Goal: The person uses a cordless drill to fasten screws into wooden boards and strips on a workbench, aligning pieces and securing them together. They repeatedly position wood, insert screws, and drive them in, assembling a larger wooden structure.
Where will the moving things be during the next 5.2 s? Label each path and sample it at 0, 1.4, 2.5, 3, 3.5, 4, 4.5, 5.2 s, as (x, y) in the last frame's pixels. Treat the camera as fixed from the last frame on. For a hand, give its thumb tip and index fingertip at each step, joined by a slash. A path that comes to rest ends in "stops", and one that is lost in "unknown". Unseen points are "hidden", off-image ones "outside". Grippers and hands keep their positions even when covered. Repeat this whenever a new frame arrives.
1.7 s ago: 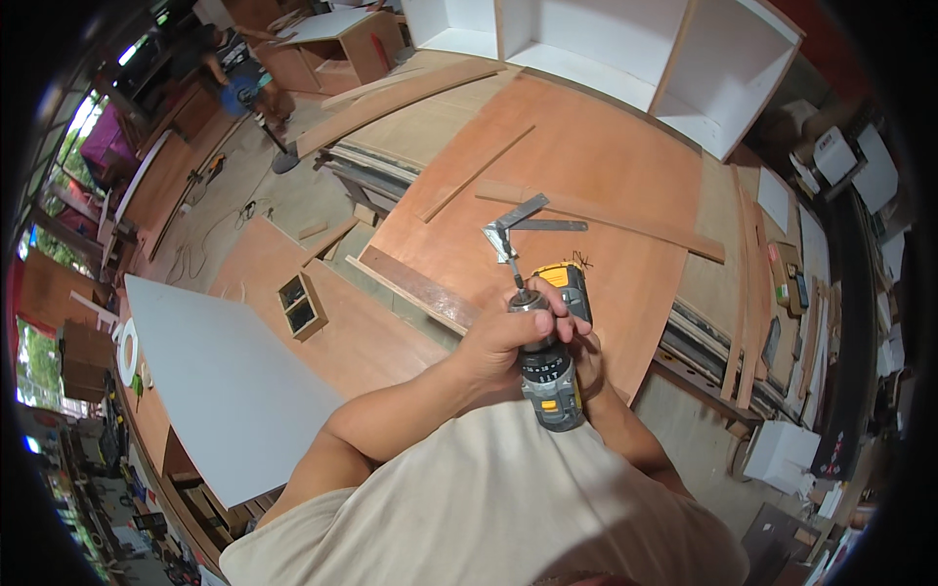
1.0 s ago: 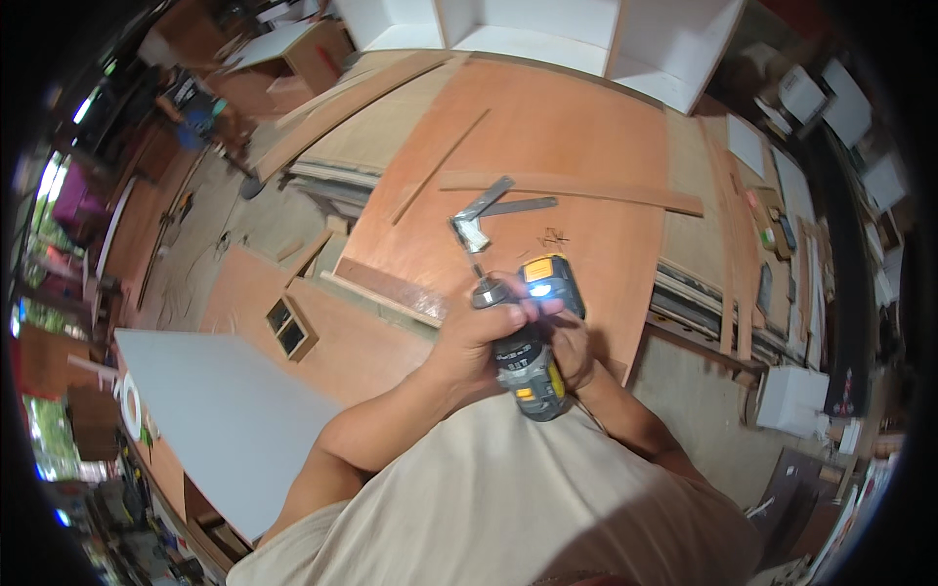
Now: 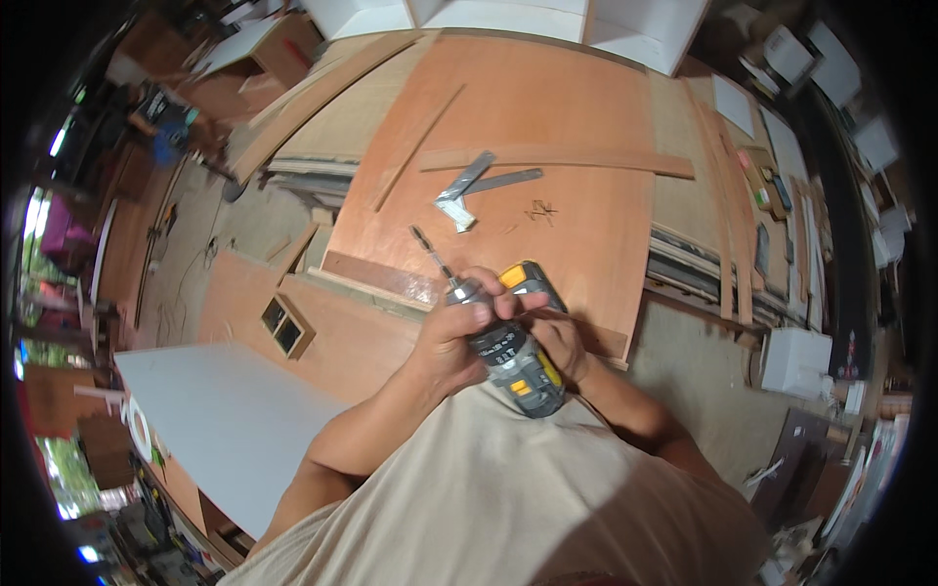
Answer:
grey and yellow cordless drill: (516, 359) (499, 373) (619, 202) stops
long pale wooden strip: (374, 293) (374, 293) (374, 293) (374, 293) (374, 293) (434, 293) (456, 298) (449, 298)
left hand: (482, 314)/(491, 291) (499, 319)/(499, 287) (395, 402)/(402, 413) (411, 371)/(417, 374) (426, 323)/(426, 332) (455, 306)/(463, 313) (452, 317)/(460, 321) (458, 316)/(463, 318)
right hand: (516, 343)/(512, 321) (517, 336)/(515, 317) (606, 207)/(616, 207) (628, 247)/(644, 236) (627, 405)/(645, 401) (598, 364)/(603, 349) (559, 241)/(568, 237) (565, 280)/(569, 284)

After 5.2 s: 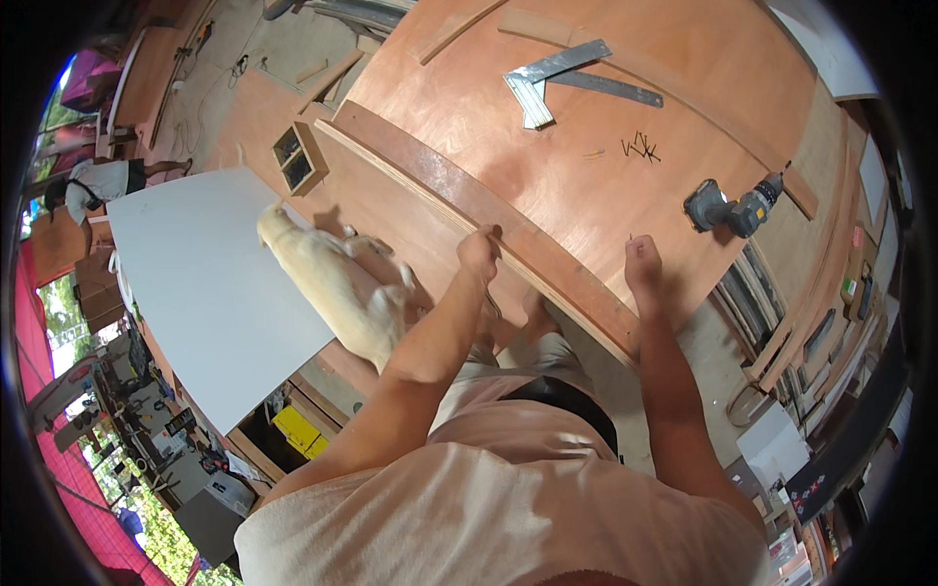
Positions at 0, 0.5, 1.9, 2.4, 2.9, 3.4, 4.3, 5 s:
grey and yellow cordless drill: (736, 211) (736, 211) (736, 211) (736, 211) (736, 211) (736, 211) (732, 192) (704, 361)
long pale wooden strip: (476, 229) (471, 231) (522, 178) (855, 319) (838, 272) (828, 282) stops
black screw: (632, 237) (627, 300) hidden hidden hidden hidden hidden hidden
left hand: (487, 222)/(492, 226) (478, 212)/(492, 216) (582, 297)/(599, 255) (631, 333)/(617, 341) (574, 344)/(571, 345) (646, 313)/(637, 316) (579, 332)/(580, 333) (592, 288)/(600, 291)
right hand: (629, 241)/(632, 245) (629, 304)/(630, 302) (578, 403)/(608, 386) (731, 403)/(748, 410) (786, 331)/(793, 341) (783, 309)/(789, 303) (702, 182)/(737, 176) (688, 362)/(691, 348)

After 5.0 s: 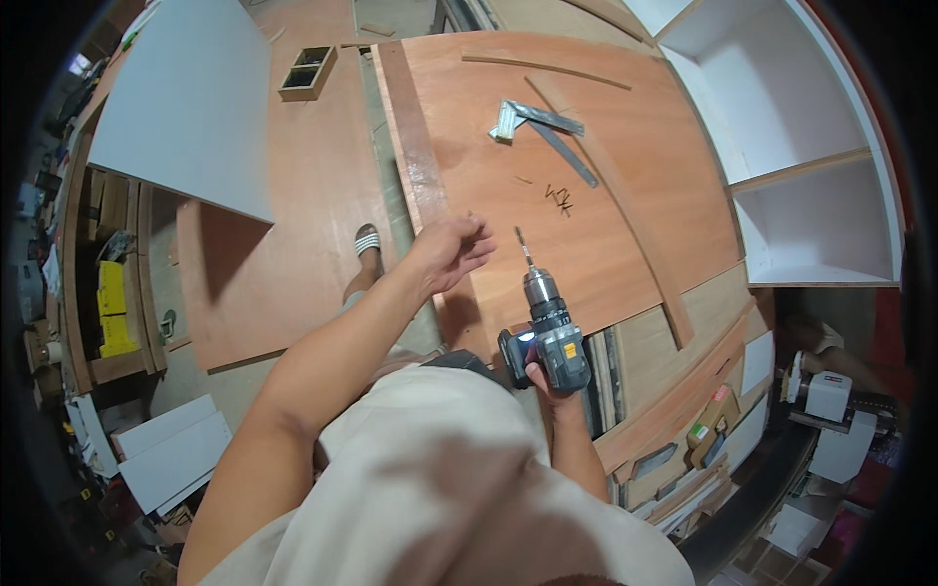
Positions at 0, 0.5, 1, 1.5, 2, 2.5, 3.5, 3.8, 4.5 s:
grey and yellow cordless drill: (554, 340) (538, 348) (530, 335) (530, 332) (493, 299) (476, 245) (519, 245) stops
black screw: hidden (480, 221) (473, 213) (467, 217) (458, 258) (463, 249) hidden hidden hidden
left hand: (479, 221)/(484, 227) (478, 220)/(486, 222) (471, 214)/(480, 219) (464, 217)/(473, 222) (455, 255)/(465, 259) (458, 247)/(467, 248) (492, 189)/(501, 196) (482, 186)/(494, 193) (475, 191)/(488, 196)
right hand: (527, 364)/(536, 349) (507, 373)/(520, 352) (505, 359)/(515, 342) (504, 359)/(512, 332) (487, 344)/(496, 321) (482, 291)/(490, 288) (489, 241)/(497, 240) (483, 237)/(491, 238) (476, 241)/(485, 242)

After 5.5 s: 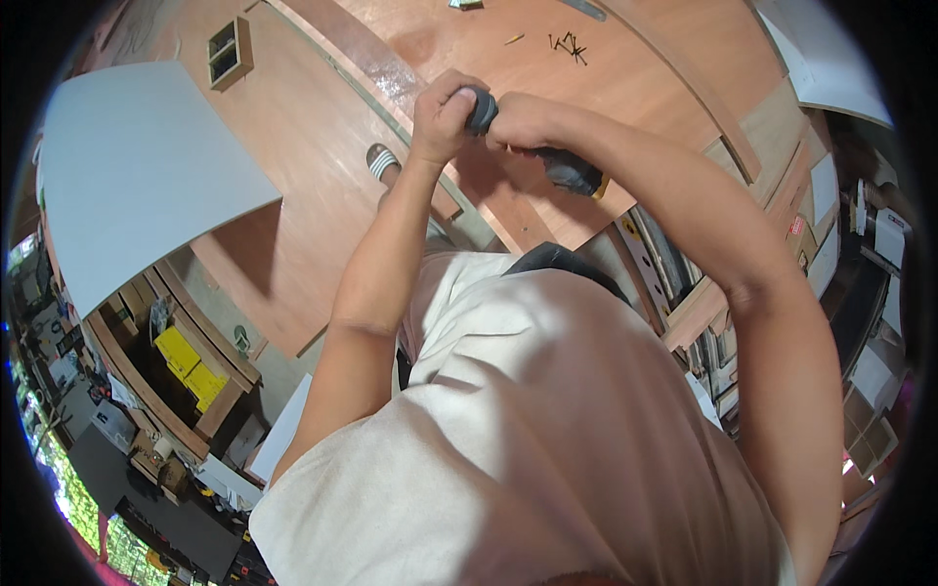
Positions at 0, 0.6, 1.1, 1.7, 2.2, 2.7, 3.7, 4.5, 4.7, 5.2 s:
grey and yellow cordless drill: (542, 149) (644, 276) (652, 296) (499, 172) (479, 126) (473, 97) (353, 15) outside outside (355, 12)
black screw: hidden hidden hidden (382, 25) outside outside (373, 48) (369, 44) (365, 42) (359, 39)
left hand: (467, 98)/(483, 94) (564, 65)/(562, 62) (593, 66)/(593, 62) (395, 25)/(399, 20) outside outside (381, 49)/(393, 43) (371, 55)/(388, 54) (367, 54)/(385, 52) outside
right hand: (498, 147)/(508, 148) (623, 300)/(629, 286) (627, 317)/(638, 292) (470, 223)/(480, 203) (448, 184)/(466, 154) (447, 152)/(456, 105) (343, 32)/(359, 32) (343, 15)/(351, 17) stops

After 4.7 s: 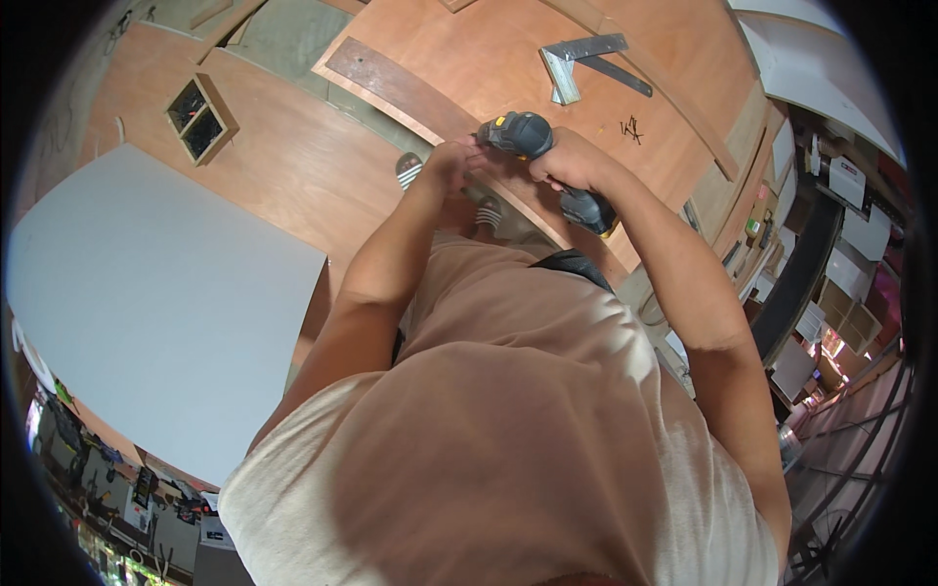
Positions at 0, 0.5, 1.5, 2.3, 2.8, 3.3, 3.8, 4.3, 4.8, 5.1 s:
grey and yellow cordless drill: (528, 141) (562, 179) (522, 141) (515, 136) (517, 139) (677, 223) (733, 220) (734, 211) stops
left hand: (476, 150)/(485, 142) (528, 112)/(534, 113) (432, 99)/(418, 113) (432, 97)/(416, 112) (429, 96)/(415, 111) (437, 128)/(425, 136) (417, 127)/(401, 126) (401, 130)/(393, 133) (424, 128)/(408, 142) (443, 128)/(411, 143)
right hand: (538, 173)/(546, 177) (529, 168)/(540, 172) (544, 179)/(545, 173) (536, 167)/(539, 160) (536, 170)/(538, 165) (649, 235)/(654, 225) (729, 204)/(729, 208) (730, 196)/(727, 201) (597, 235)/(613, 213) (568, 258)/(594, 227)

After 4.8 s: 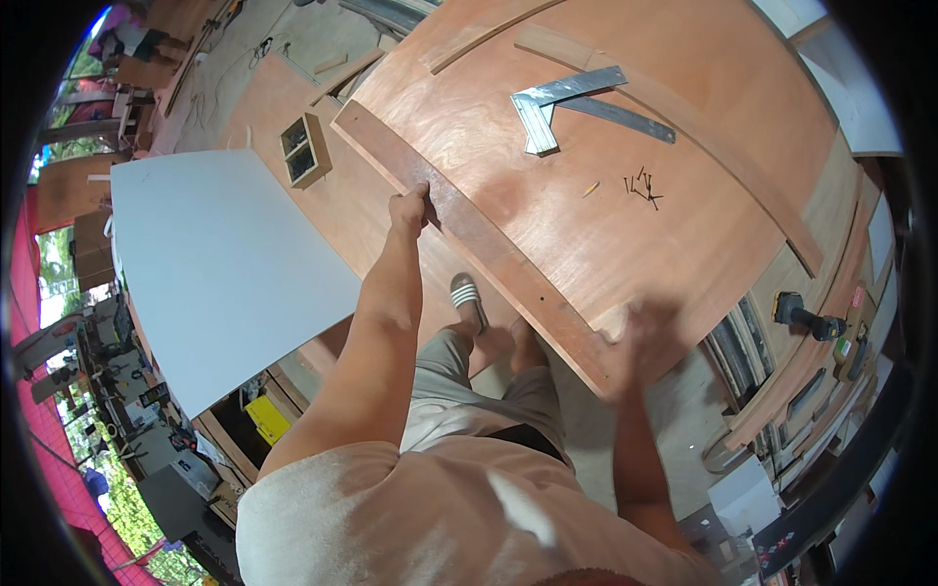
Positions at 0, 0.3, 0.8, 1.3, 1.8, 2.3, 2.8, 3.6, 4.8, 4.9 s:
long pale wooden strip: (835, 300) (835, 300) (835, 300) (835, 300) (835, 300) (838, 399) (822, 396) (888, 302) stops
flat reddish plywood strip: (696, 129) (696, 129) (696, 129) (696, 129) (696, 129) (696, 129) (696, 129) (700, 135) (720, 223) (720, 232)
pair of metal try squares: (550, 103) (550, 103) (553, 96) (589, 116) (625, 146) stops
left hand: (425, 183)/(419, 196) (432, 182)/(410, 195) (535, 134)/(497, 100) (564, 146)/(544, 117) (549, 194)/(509, 163) (497, 409)/(484, 421) (530, 419)/(519, 422) (523, 441)/(513, 433) (632, 368)/(615, 343) (637, 364)/(623, 331)
right hand: (604, 331)/(633, 306) (563, 353)/(597, 318) (568, 415)/(597, 398) (540, 496)/(559, 493) (730, 426)/(753, 430) (744, 391)/(762, 392) (772, 410)/(774, 400) (725, 226)/(740, 193) (787, 201)/(783, 190) (780, 209)/(773, 198)

